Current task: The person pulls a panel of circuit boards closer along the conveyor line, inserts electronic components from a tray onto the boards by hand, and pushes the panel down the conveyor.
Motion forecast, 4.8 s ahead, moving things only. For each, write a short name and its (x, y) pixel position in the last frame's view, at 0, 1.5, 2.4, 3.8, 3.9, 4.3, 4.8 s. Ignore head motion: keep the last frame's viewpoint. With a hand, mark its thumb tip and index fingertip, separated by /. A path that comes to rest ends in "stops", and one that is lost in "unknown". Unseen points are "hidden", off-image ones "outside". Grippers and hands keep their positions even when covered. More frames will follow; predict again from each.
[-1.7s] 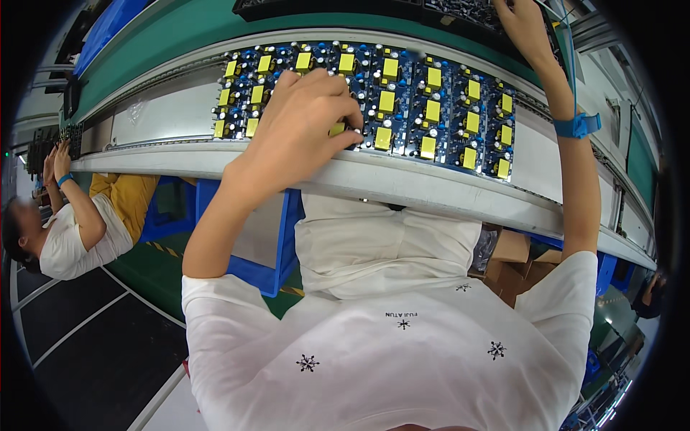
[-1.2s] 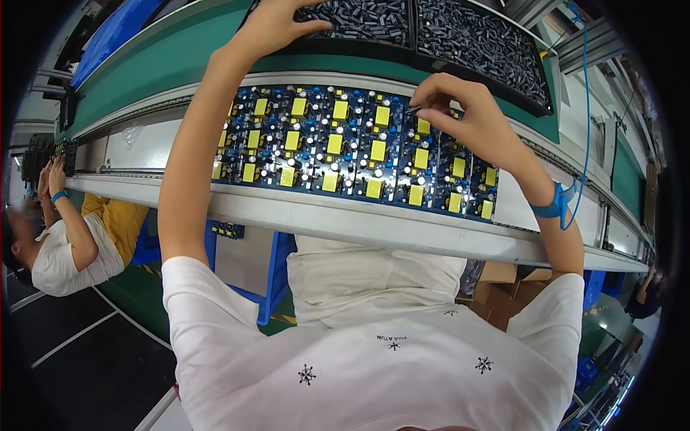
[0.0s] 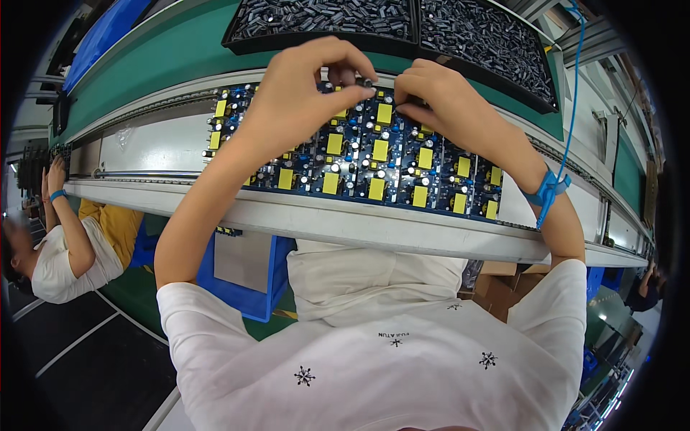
small black capacitor: (367, 83) (392, 116) (390, 119) (397, 98) (397, 93) (389, 102) (395, 105)
left hand: (366, 94)/(361, 81) (390, 109)/(390, 106) (384, 124)/(386, 107) (388, 105)/(396, 91) (387, 99)/(392, 89) (382, 104)/(384, 102) (387, 104)/(388, 101)
right hand: (401, 107)/(403, 97) (452, 29)/(453, 27) unknown

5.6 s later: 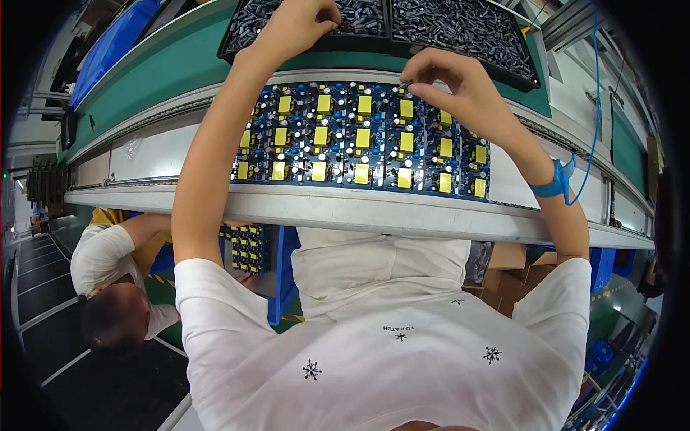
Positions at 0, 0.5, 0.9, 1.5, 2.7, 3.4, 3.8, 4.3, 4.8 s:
small black capacitor: (406, 85) (380, 121) (379, 122) hidden hidden hidden hidden hidden hidden
small black capacitor: hidden hidden (332, 76) (348, 99) (383, 137) hidden hidden hidden hidden
small black capacitor: hidden hidden hidden hidden hidden (396, 142) (377, 154) stops
small black capacitor: hidden hidden hidden hidden hidden hidden hidden (354, 109) (343, 153)
left hand: (328, 27)/(335, 18) (343, 57)/(346, 47) (332, 83)/(342, 64) (347, 105)/(349, 88) (375, 134)/(377, 130) (312, 21)/(308, 15) (309, 11)/(304, 5) (352, 121)/(353, 110) (346, 163)/(348, 149)
right hand: (410, 89)/(402, 80) (389, 125)/(384, 117) (387, 126)/(383, 120) (432, 11)/(433, 0) (440, 2)/outside (402, 146)/(393, 140) (389, 157)/(383, 150) stops

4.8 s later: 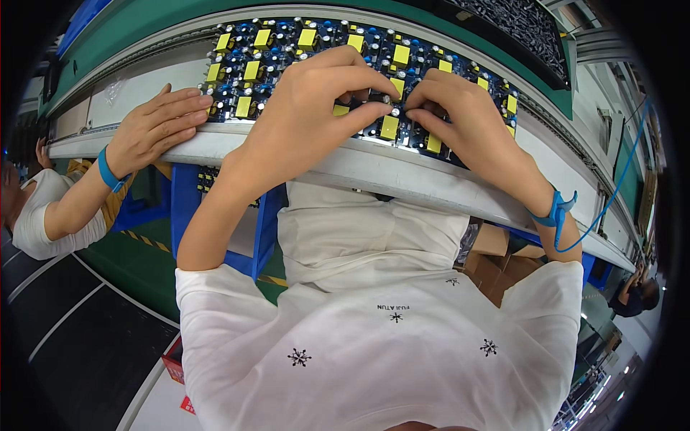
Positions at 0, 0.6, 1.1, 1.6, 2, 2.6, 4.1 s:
blue circuit board panel with yellow transformers: (452, 110) (452, 110) (452, 110) (452, 110) (473, 123) (475, 127) (487, 127)
small black capacitor: (379, 98) (393, 105) (438, 140) (439, 143) hidden hidden hidden
small black capacitor: hidden hidden hidden hidden hidden (514, 66) (468, 73)
left hand: (382, 110)/(386, 94) (386, 111)/(394, 98) (429, 135)/(437, 134) (431, 140)/(437, 140) (454, 184)/(466, 163) (454, 196)/(462, 166) (469, 51)/(473, 43)
right hand: (416, 115)/(415, 106) (433, 90)/(429, 71) (495, 20)/(495, 19) (506, 13)/(502, 14) (515, 35)/(514, 33) (526, 73)/(516, 61) (473, 75)/(476, 69)

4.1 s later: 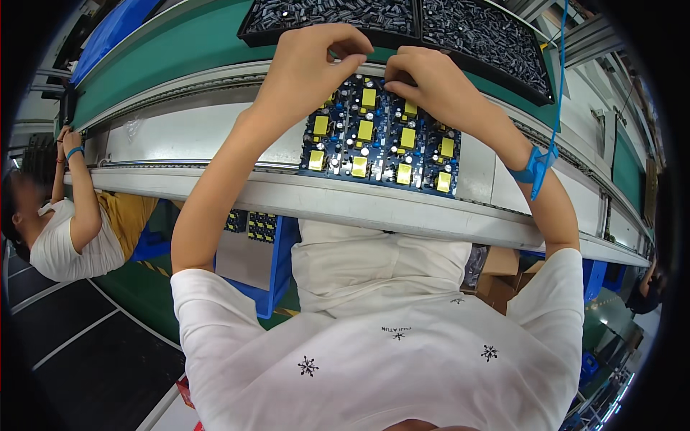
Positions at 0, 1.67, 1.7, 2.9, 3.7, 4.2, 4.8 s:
small black capacitor: (367, 55) hidden hidden (385, 96) (379, 92) (386, 93) (387, 96)
left hand: (360, 60)/(366, 50) (368, 84)/(367, 75) (368, 84)/(367, 75) (379, 98)/(378, 90) (371, 91)/(375, 86) (378, 94)/(382, 90) (378, 96)/(381, 92)
right hand: (390, 84)/(394, 76) (446, 27)/(452, 22) (447, 26)/(453, 21) (412, 92)/(403, 87) (420, 96)/(410, 91) (421, 97)/(412, 92) (415, 99)/(410, 94)

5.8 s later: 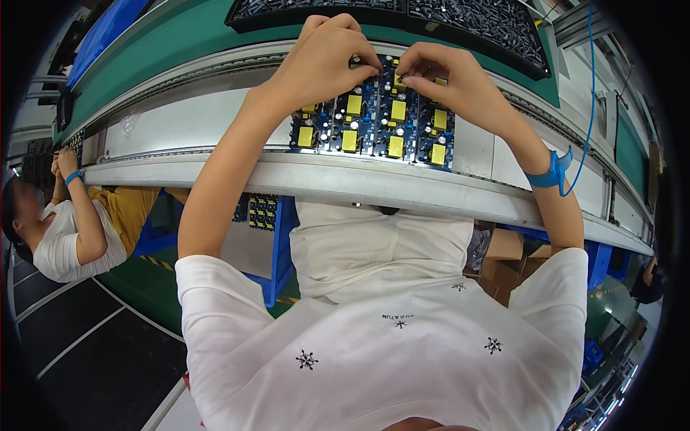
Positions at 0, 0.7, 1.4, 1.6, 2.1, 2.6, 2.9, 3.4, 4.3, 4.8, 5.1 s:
small black capacitor: (400, 77) (397, 80) (376, 90) (376, 91) (373, 90) (371, 91) (372, 92) hidden hidden hidden hidden
small black capacitor: hidden hidden hidden hidden (323, 74) (326, 93) (329, 94) (353, 98) (368, 104) stops
left hand: (369, 71)/(372, 68) (347, 10)/outside outside outside (318, 84)/(321, 72) (323, 102)/(324, 85) (327, 105)/(328, 88) (342, 102)/(344, 92) (356, 100)/(362, 97) (362, 102)/(364, 100) (362, 102)/(367, 96)
right hand: (407, 83)/(400, 75) (402, 83)/(396, 76) (382, 90)/(380, 80) (382, 89)/(379, 79) (383, 90)/(379, 80) (382, 90)/(378, 81) (380, 91)/(374, 83) (404, 34)/(402, 25) (449, 8)/(451, 7) (454, 6)/(463, 7) (457, 13)/(462, 10)

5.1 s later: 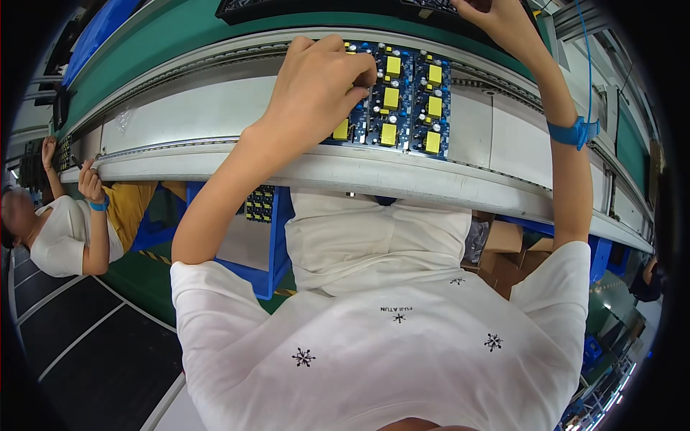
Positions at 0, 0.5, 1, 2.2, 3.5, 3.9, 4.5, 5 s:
small black capacitor: hidden (442, 6) (430, 24) (405, 88) (364, 111) (355, 116) hidden hidden
small black capacitor: hidden hidden hidden hidden hidden (319, 95) (361, 136) (365, 126)
left hand: (360, 89)/(365, 83) (359, 88)/(363, 82) (360, 88)/(361, 84) (353, 41)/(357, 31) (311, 53)/(309, 46) (315, 103)/(317, 86) (350, 131)/(356, 127) (350, 125)/(354, 120)
right hand: (457, 2)/outside (448, 9)/(448, 4) (439, 30)/(434, 20) (412, 92)/(404, 82) (372, 109)/(363, 99) (364, 115)/(353, 104) outside outside

